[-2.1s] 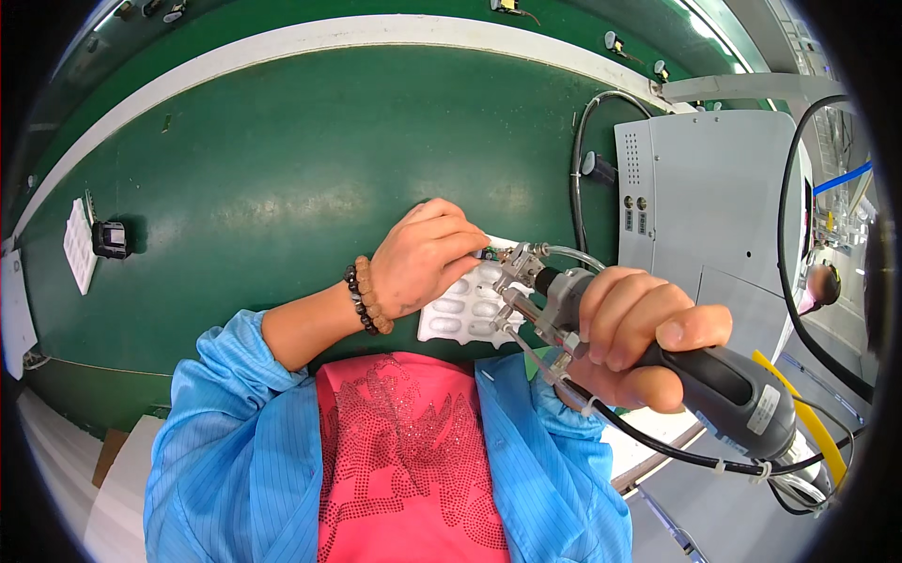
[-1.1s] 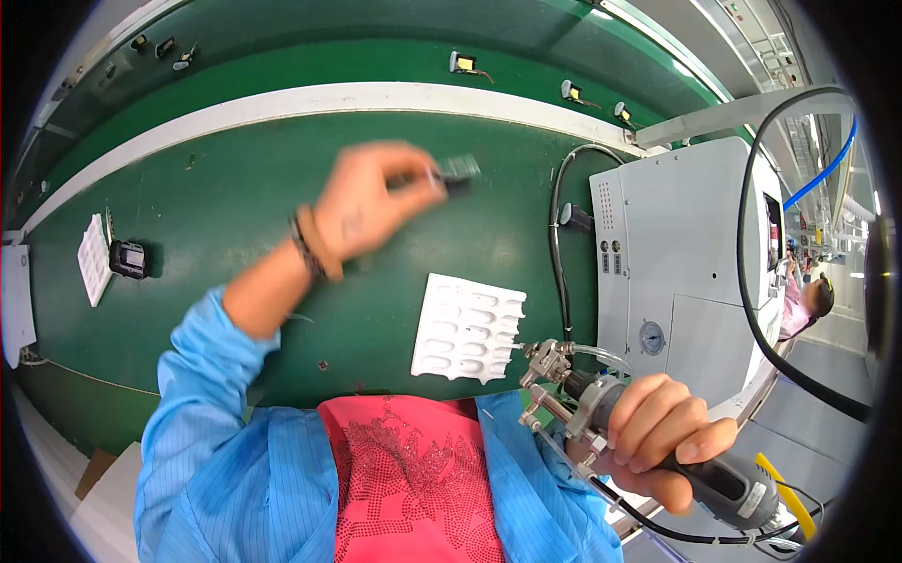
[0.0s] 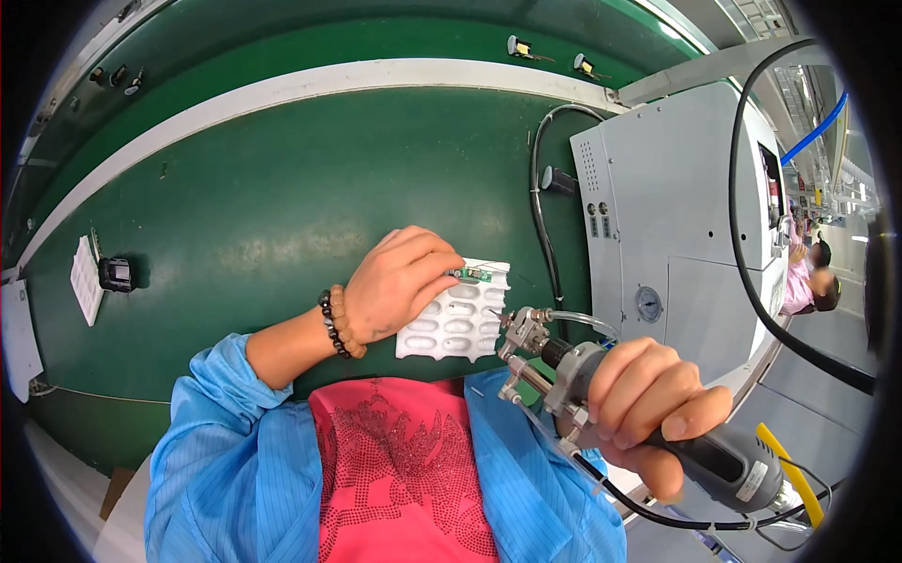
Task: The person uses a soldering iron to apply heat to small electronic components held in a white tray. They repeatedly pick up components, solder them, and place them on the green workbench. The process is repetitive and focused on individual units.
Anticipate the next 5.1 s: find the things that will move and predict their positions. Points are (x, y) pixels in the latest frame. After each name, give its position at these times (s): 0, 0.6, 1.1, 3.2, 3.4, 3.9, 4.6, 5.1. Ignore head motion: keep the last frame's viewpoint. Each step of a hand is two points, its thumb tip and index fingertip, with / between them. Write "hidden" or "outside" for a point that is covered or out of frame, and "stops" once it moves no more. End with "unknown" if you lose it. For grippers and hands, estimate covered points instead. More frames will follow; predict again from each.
grey electric screwdriver with feeder nozzle: (651, 418) (599, 344) (578, 329) (647, 414) (635, 387) (583, 329) (564, 327) (666, 427)
small circuit board component: (469, 274) (442, 266) (430, 262) (129, 74) stops
small circuit board component: (520, 48) (520, 48) (520, 48) (469, 270) (459, 269) (439, 258) stops
right hand: (653, 508)/(670, 428) (599, 437)/(615, 341) (562, 413)/(590, 323) (646, 508)/(670, 429) (638, 482)/(659, 398) (579, 436)/(603, 338) (537, 415)/(576, 326) (688, 536)/(713, 459)

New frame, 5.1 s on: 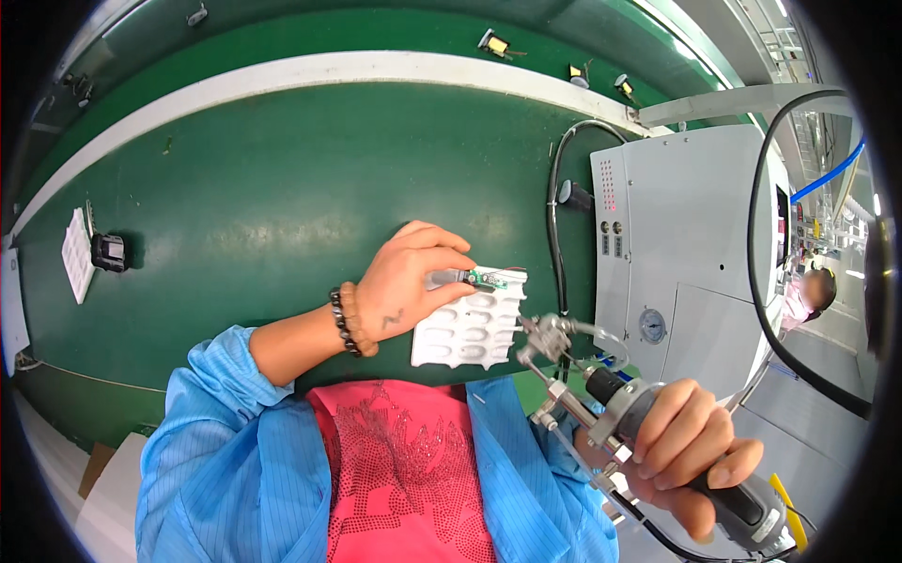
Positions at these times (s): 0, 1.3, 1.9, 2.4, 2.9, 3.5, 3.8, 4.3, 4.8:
grey electric screwdriver with feeder nozzle: (674, 448) (662, 429) (631, 364) (617, 352) (657, 416) (673, 441) (674, 435) (668, 443) (658, 403)
small circuit board component: (476, 279) (186, 7) stops
small circuit board component: (495, 44) (505, 280) (478, 276) (477, 272) (476, 276) outside stops
small circuit board component: (578, 75) (578, 75) (578, 75) (578, 75) (578, 75) (578, 75) (498, 37) (532, 207) (497, 278)
left hand: (463, 283)/(465, 260) (465, 288)/(479, 267) (459, 292)/(470, 270) (461, 292)/(471, 271) (461, 290)/(468, 268) (411, 26)/outside (482, 66)/(493, 54) (475, 214)/(485, 192) (459, 286)/(471, 263)
right hand: (688, 546)/(715, 478) (655, 522)/(683, 452) (619, 459)/(648, 371) (590, 435)/(627, 350) (674, 522)/(702, 441) (666, 522)/(689, 459) (663, 511)/(683, 451) (654, 522)/(680, 456) (639, 496)/(671, 415)

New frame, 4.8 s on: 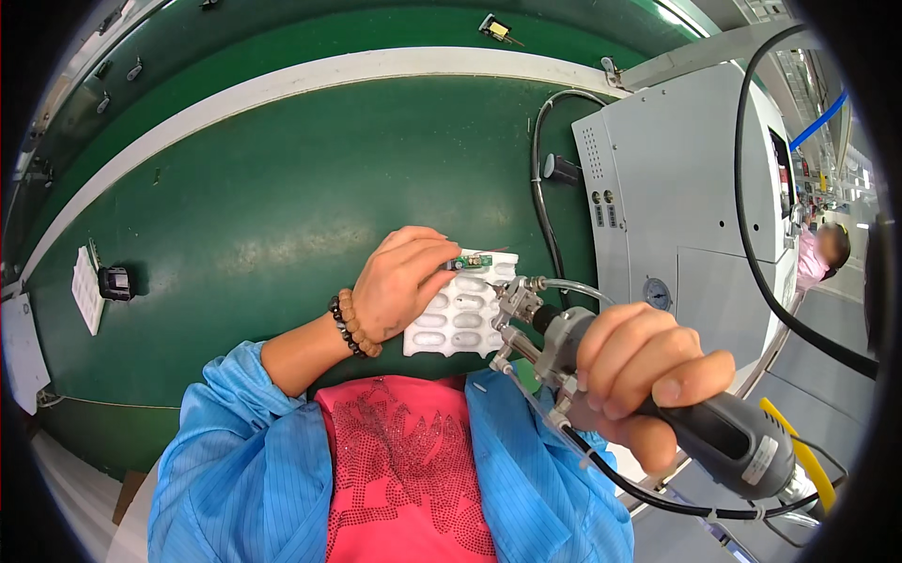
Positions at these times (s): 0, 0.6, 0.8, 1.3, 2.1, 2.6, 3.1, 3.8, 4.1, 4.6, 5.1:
grey electric screwdriver with feeder nozzle: (648, 383) (603, 325) (592, 316) (614, 332) (665, 418) (667, 422) (662, 420) (601, 308) (591, 296) (575, 297) (678, 410)
small circuit board component: (469, 262) (446, 254) (445, 253) (442, 257) (108, 54) stops
small circuit board component: (495, 27) (495, 27) (495, 27) (495, 27) (495, 27) (458, 23) (472, 247) (440, 239) (436, 236) stops
left hand: (448, 276)/(456, 251) (446, 277)/(455, 249) (447, 277)/(457, 250) (449, 277)/(458, 253) (370, 28)/outside (437, 52)/(446, 30) (440, 264)/(449, 243) stops
right hand: (631, 491)/(664, 396) (588, 433)/(620, 327) (578, 410)/(608, 316) (607, 440)/(638, 339) (655, 514)/(680, 434) (654, 521)/(677, 443) (649, 527)/(671, 440) (604, 446)/(621, 306) (592, 427)/(611, 289) (567, 397)/(588, 292) (705, 535)/(731, 441)

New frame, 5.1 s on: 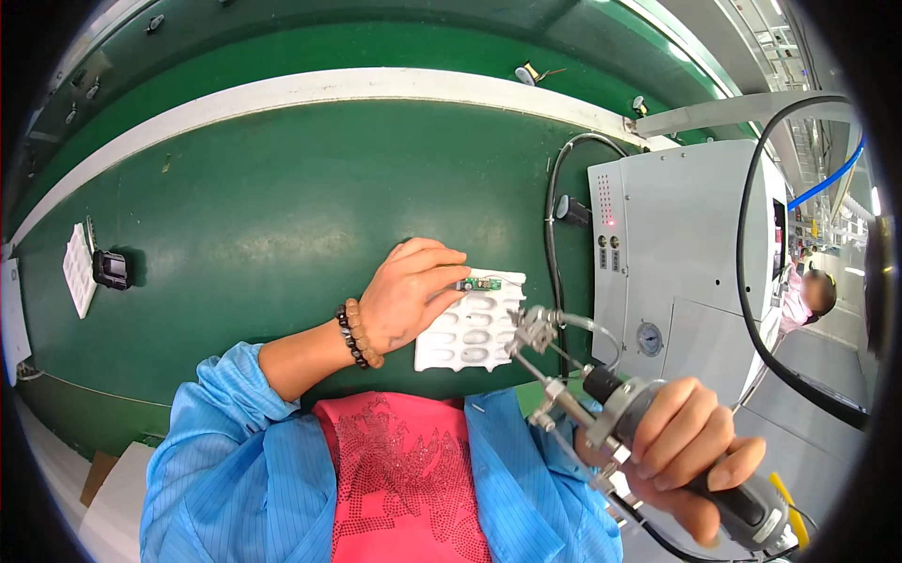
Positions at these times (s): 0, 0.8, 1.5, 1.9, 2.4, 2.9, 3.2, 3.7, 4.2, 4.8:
grey electric screwdriver with feeder nozzle: (674, 448) (677, 458) (656, 464) (653, 467) (657, 418) (631, 358) (623, 348) (622, 352) (615, 349) (662, 452)
small circuit board component: (478, 284) (152, 37) stops
small circuit board component: (527, 73) (516, 71) (537, 278) (513, 306) (495, 284) (476, 273) (472, 270) (475, 272) (474, 272) (488, 291)
left hand: (456, 293)/(468, 269) (490, 67)/(515, 67) (471, 271)/(485, 266) (465, 300)/(477, 281) (458, 289)/(468, 270) (459, 291)/(469, 269) stops
right hand: (692, 548)/(716, 474) (669, 541)/(687, 477) (644, 543)/(665, 478) (638, 547)/(663, 482) (650, 512)/(672, 427) (621, 451)/(643, 352) (611, 442)/(634, 344) (603, 448)/(634, 351) (594, 433)/(624, 345) (675, 545)/(700, 473)

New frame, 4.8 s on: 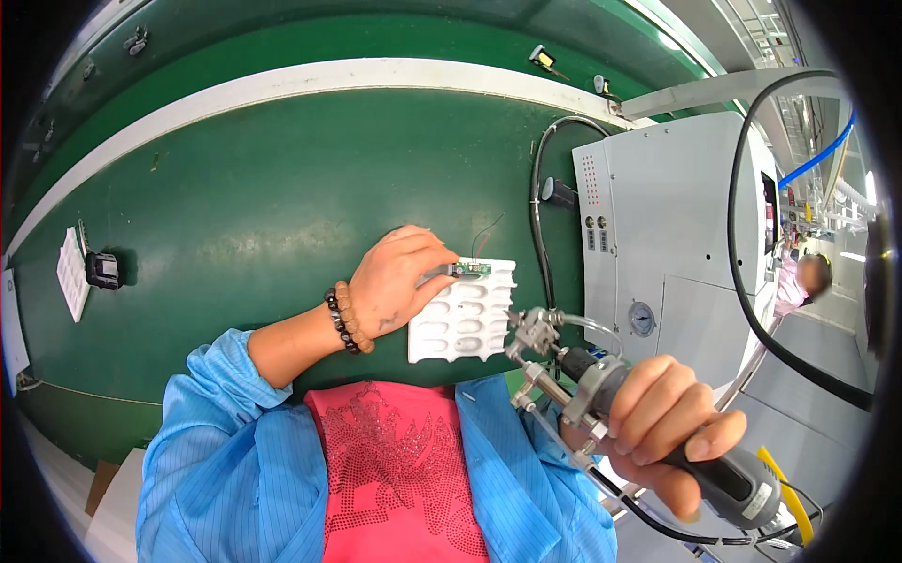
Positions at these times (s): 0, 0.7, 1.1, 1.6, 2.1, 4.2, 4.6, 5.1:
grey electric screwdriver with feeder nozzle: (655, 426) (660, 411) (667, 407) (650, 409) (641, 402) (651, 427) (652, 432) (651, 409)
small circuit board component: (468, 269) (152, 52) stops
small circuit board component: (541, 58) (541, 58) (538, 46) (498, 229) (473, 278) (467, 276) (426, 146) outside
small circuit board component: (602, 86) (602, 86) (602, 86) (602, 86) (602, 86) (602, 86) (602, 86) (506, 54)
left hand: (446, 279)/(451, 258) (470, 36)/(479, 12) (517, 48)/(528, 34) (459, 237)/(470, 213) (445, 286)/(454, 263) (450, 286)/(456, 264) (404, 167)/(400, 141) (487, 64)/(496, 47)
right hand: (676, 526)/(698, 448) (658, 499)/(675, 430) (660, 495)/(679, 430) (645, 506)/(669, 433) (627, 499)/(654, 414) (674, 529)/(693, 454) (650, 521)/(668, 450) (643, 497)/(661, 427)

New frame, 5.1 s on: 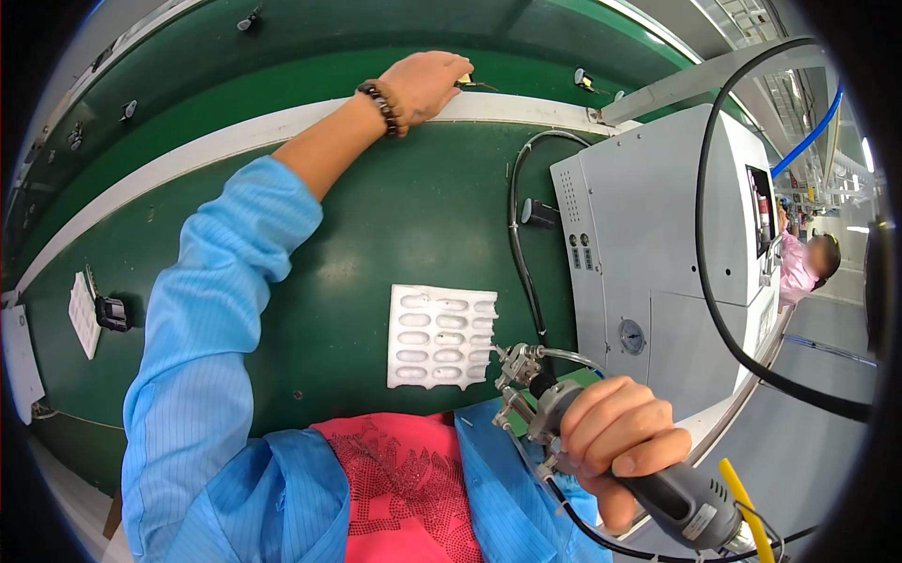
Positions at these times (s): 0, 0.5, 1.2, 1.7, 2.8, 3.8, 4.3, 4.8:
grey electric screwdriver with feeder nozzle: (617, 445) (613, 446) (580, 412) (547, 383) (543, 379) (620, 461) (622, 440) (632, 434)
small circuit board component: (462, 79) (462, 190) (446, 306) (439, 305) (438, 305) (444, 305) (292, 47) (292, 47)
small circuit board component: (584, 79) (584, 79) (584, 79) (584, 79) (584, 79) (584, 79) (584, 79) (496, 50)
left hand: (454, 88)/(461, 70) (442, 194)/(453, 164) (429, 317)/(438, 292) (430, 318)/(440, 290) (430, 319)/(440, 292) (430, 313)/(436, 289) (382, 65)/(384, 40) (477, 57)/(491, 48)
right hand: (606, 535)/(628, 463) (603, 539)/(625, 471) (573, 517)/(593, 424) (537, 490)/(561, 388) (533, 491)/(561, 388) (645, 561)/(662, 489) (616, 525)/(634, 457) (620, 524)/(634, 448)

